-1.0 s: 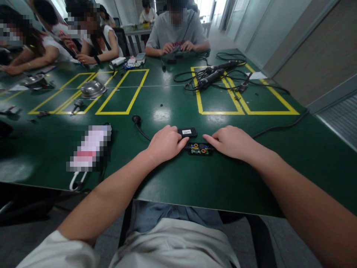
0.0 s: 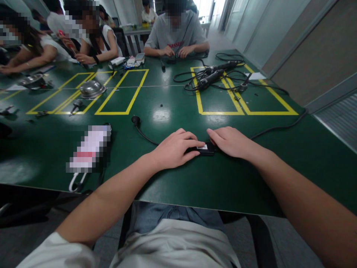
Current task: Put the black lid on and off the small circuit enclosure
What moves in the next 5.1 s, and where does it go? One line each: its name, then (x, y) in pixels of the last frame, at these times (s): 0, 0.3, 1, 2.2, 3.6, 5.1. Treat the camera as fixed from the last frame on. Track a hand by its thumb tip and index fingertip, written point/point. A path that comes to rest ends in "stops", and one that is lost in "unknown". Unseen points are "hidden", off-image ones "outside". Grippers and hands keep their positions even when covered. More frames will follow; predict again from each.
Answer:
black lid with white label: (201, 147) (202, 144) (192, 133) (191, 136) (202, 146) (202, 148)
left hand: (199, 153)/(205, 147) (197, 147)/(203, 137) (188, 139)/(191, 129) (187, 139)/(181, 142) (193, 151)/(201, 141) (195, 155)/(201, 142)
right hand: (205, 131)/(212, 147) (207, 130)/(213, 146) (205, 133)/(214, 149) (202, 138)/(213, 150) (204, 133)/(210, 145) (199, 138)/(212, 146)

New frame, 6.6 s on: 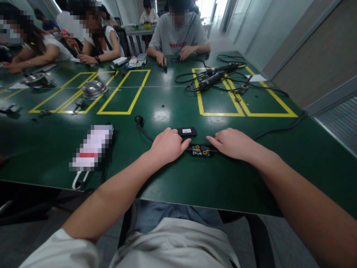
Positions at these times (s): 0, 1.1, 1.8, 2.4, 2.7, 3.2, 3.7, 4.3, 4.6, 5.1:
black lid with white label: (187, 132) (186, 132) (200, 150) (190, 137) (190, 136) (190, 136) (190, 135) (201, 150) (195, 136) (189, 136)
left hand: (188, 141)/(177, 149) (187, 138)/(184, 134) (196, 156)/(204, 148) (185, 141)/(188, 132) (186, 141)/(179, 148) (188, 141)/(178, 149) (187, 139)/(190, 129) (200, 156)/(204, 147) (192, 139)/(193, 129) (190, 143)/(181, 149)
right hand: (205, 139)/(217, 150) (202, 138)/(215, 149) (208, 134)/(209, 140) (205, 137)/(215, 150) (203, 139)/(213, 149) (202, 141)/(213, 150) (205, 136)/(211, 148) (207, 132)/(210, 143) (207, 131)/(214, 147) (200, 141)/(213, 152)

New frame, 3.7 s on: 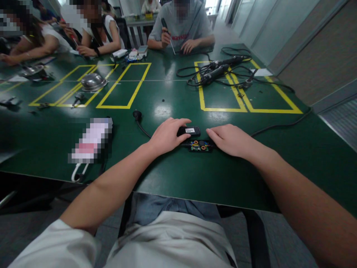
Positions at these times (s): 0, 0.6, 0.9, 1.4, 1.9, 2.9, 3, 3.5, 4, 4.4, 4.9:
black lid with white label: (190, 131) (201, 147) (194, 132) (189, 133) (189, 133) (189, 133) (190, 134) (192, 137) (203, 141) (202, 149) (189, 132)
left hand: (187, 136)/(189, 125) (199, 153)/(204, 144) (192, 136)/(193, 126) (189, 139)/(180, 145) (190, 137)/(180, 145) (188, 138)/(191, 130) (187, 137)/(192, 131) (189, 139)/(194, 136) (199, 148)/(205, 135) (197, 155)/(204, 147) (184, 136)/(187, 130)
right hand: (205, 132)/(210, 145) (207, 129)/(209, 140) (207, 128)/(213, 144) (200, 138)/(212, 149) (200, 137)/(212, 149) (204, 131)/(213, 144) (204, 130)/(212, 144) (204, 130)/(209, 141) (215, 115)/(210, 129) (206, 121)/(205, 135) (203, 131)/(216, 146)

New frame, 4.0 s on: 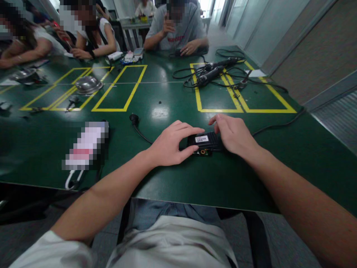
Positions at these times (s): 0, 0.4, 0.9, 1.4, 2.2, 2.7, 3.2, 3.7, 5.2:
black lid with white label: (202, 141) (201, 149) (188, 132) (188, 132) (188, 132) (188, 132) (185, 131) (198, 147) (189, 133)
left hand: (198, 148)/(204, 135) (196, 155)/(203, 147) (183, 137)/(186, 130) (194, 150)/(179, 154) (193, 148)/(175, 154) (186, 149)/(177, 150) (182, 135)/(189, 130) (194, 153)/(202, 146) (191, 143)/(180, 144)
right hand: (214, 115)/(208, 128) (205, 121)/(204, 135) (201, 131)/(215, 145) (202, 155)/(222, 155) (206, 151)/(221, 154) (205, 152)/(220, 151) (205, 150)/(216, 150) (211, 152)/(217, 150) (204, 151)/(218, 150)

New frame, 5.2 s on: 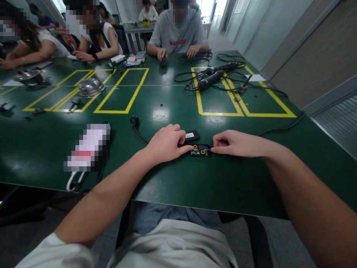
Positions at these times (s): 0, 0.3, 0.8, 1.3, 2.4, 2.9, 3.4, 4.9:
black lid with white label: (190, 136) (189, 136) (200, 149) (192, 135) (191, 136) (202, 143) (202, 148) (191, 136)
left hand: (192, 146)/(181, 147) (185, 140)/(188, 134) (195, 155)/(201, 148) (188, 138)/(187, 133) (192, 143)/(186, 138) (199, 150)/(203, 142) (199, 151)/(203, 144) (188, 140)/(192, 134)
right hand: (204, 155)/(219, 153) (208, 155)/(218, 152) (207, 145)/(213, 149) (204, 143)/(214, 150) (204, 154)/(220, 153) (212, 142)/(217, 149) (212, 148)/(216, 151) (206, 140)/(217, 150)

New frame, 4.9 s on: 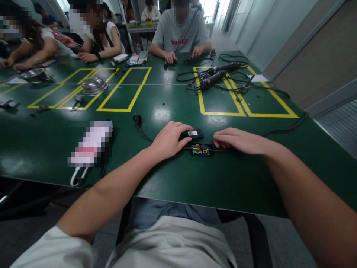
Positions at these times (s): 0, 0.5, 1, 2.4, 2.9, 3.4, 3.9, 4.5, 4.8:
black lid with white label: (192, 135) (203, 149) (192, 136) (202, 148) (199, 135) (191, 134) (191, 134) (202, 148) (203, 149)
left hand: (190, 138)/(193, 133) (199, 154)/(206, 149) (189, 137)/(189, 134) (200, 150)/(204, 145) (193, 137)/(196, 130) (192, 142)/(180, 149) (190, 140)/(186, 134) (200, 152)/(206, 142) (201, 154)/(205, 144)
right hand: (207, 139)/(218, 149) (208, 139)/(218, 148) (204, 145)/(220, 152) (209, 136)/(217, 147) (207, 142)/(218, 150) (204, 151)/(220, 153) (204, 151)/(217, 152) (219, 144)/(224, 148) (217, 145)/(223, 149)

